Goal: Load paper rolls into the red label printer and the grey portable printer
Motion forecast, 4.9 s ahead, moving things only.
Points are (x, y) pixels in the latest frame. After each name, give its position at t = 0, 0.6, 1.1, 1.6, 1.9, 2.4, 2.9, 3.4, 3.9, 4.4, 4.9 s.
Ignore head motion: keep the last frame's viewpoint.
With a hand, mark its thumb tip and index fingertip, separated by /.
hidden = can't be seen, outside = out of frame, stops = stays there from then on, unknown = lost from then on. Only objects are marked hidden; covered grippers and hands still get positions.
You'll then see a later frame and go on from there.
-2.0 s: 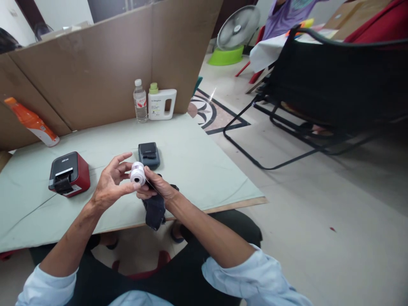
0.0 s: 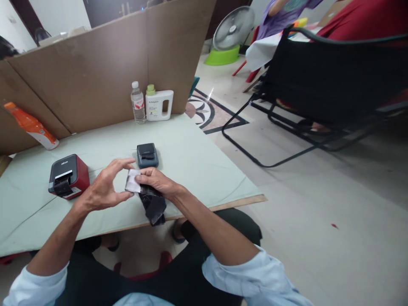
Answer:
white paper roll with dark trailing strip: (133, 181) (133, 185) (135, 181) (133, 177) (129, 176) (127, 186) (131, 182) (131, 182) (129, 186) (127, 190) (131, 182)
left hand: (135, 193)/(141, 165) (132, 194)/(145, 171) (138, 194)/(140, 163) (137, 185)/(129, 156) (134, 177)/(123, 165) (130, 199)/(138, 171) (132, 197)/(136, 163) (128, 192)/(136, 164) (127, 198)/(139, 169) (129, 202)/(137, 172) (135, 190)/(129, 161)
right hand: (134, 178)/(136, 185) (134, 181)/(137, 186) (139, 177)/(138, 186) (143, 168)/(132, 172) (130, 185)/(126, 173) (133, 179)/(128, 189) (135, 177)/(133, 188) (134, 177)/(133, 189) (132, 185)/(133, 193) (130, 188)/(131, 195) (136, 177)/(133, 191)

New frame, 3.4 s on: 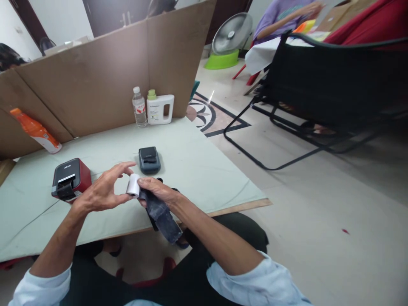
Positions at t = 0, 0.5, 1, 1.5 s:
white paper roll with dark trailing strip: (134, 185) (131, 190) (130, 193) (134, 186)
left hand: (131, 196)/(139, 167) (130, 202)/(142, 172) (132, 205)/(140, 176) (138, 194)/(132, 165)
right hand: (136, 180)/(136, 193) (135, 188)/(136, 197) (133, 192)/(134, 199) (139, 180)/(135, 194)

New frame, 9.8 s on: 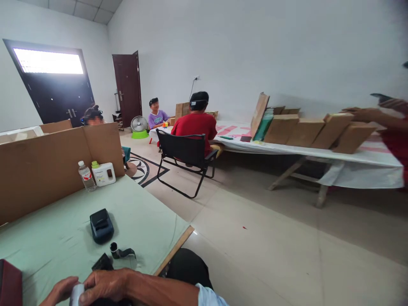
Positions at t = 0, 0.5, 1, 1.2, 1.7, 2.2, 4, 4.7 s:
white paper roll with dark trailing strip: (76, 296) (77, 300) (74, 285) (73, 288) (72, 292) (74, 297) (74, 293) (74, 293)
red and black label printer: (9, 284) (9, 284) (9, 284) (9, 284) (9, 284) (9, 284) outside (37, 272)
right hand: outside outside (78, 287)/(76, 290) (77, 291)/(72, 301) (77, 301)/outside (83, 297)/outside outside/(19, 282) unknown

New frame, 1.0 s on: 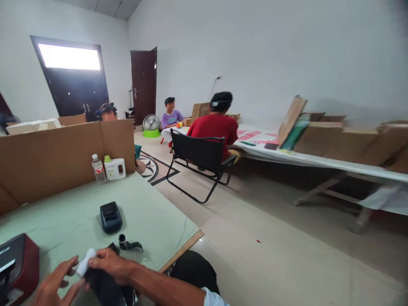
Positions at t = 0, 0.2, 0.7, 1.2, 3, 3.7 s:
white paper roll with dark trailing strip: (86, 262) (85, 264) (83, 267) (84, 272) (84, 268) (84, 268)
red and black label printer: (17, 268) (17, 268) (17, 268) (17, 268) (1, 272) (56, 245)
right hand: (90, 263)/(86, 266) (89, 266)/(83, 274) (89, 275)/(87, 280) (93, 273)/(100, 283) (35, 287)/(40, 251) unknown

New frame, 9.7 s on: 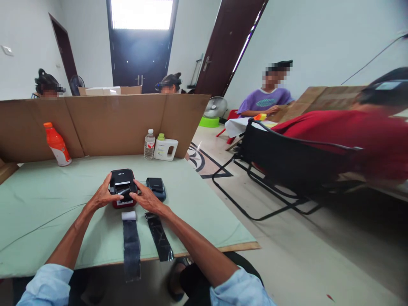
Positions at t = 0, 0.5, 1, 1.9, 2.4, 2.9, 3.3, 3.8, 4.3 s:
black paper roll with trailing strip: hidden hidden hidden (123, 189) (119, 183) (122, 173) (157, 179) (175, 201) (176, 206)
left hand: (122, 196)/(115, 172) (116, 198)/(116, 189) (117, 198)/(116, 190) (112, 191)/(118, 185) (114, 184)/(118, 182) (124, 182)/(123, 177) (155, 187)/(156, 182) (170, 202)/(174, 205) (158, 192)/(165, 191)
right hand: (130, 194)/(131, 179) (129, 197)/(127, 184) (131, 195)/(131, 182) (132, 198)/(126, 185) (127, 183)/(122, 181) (127, 165)/(126, 164) (171, 171)/(170, 172) (206, 219)/(204, 222) (203, 233)/(201, 226)

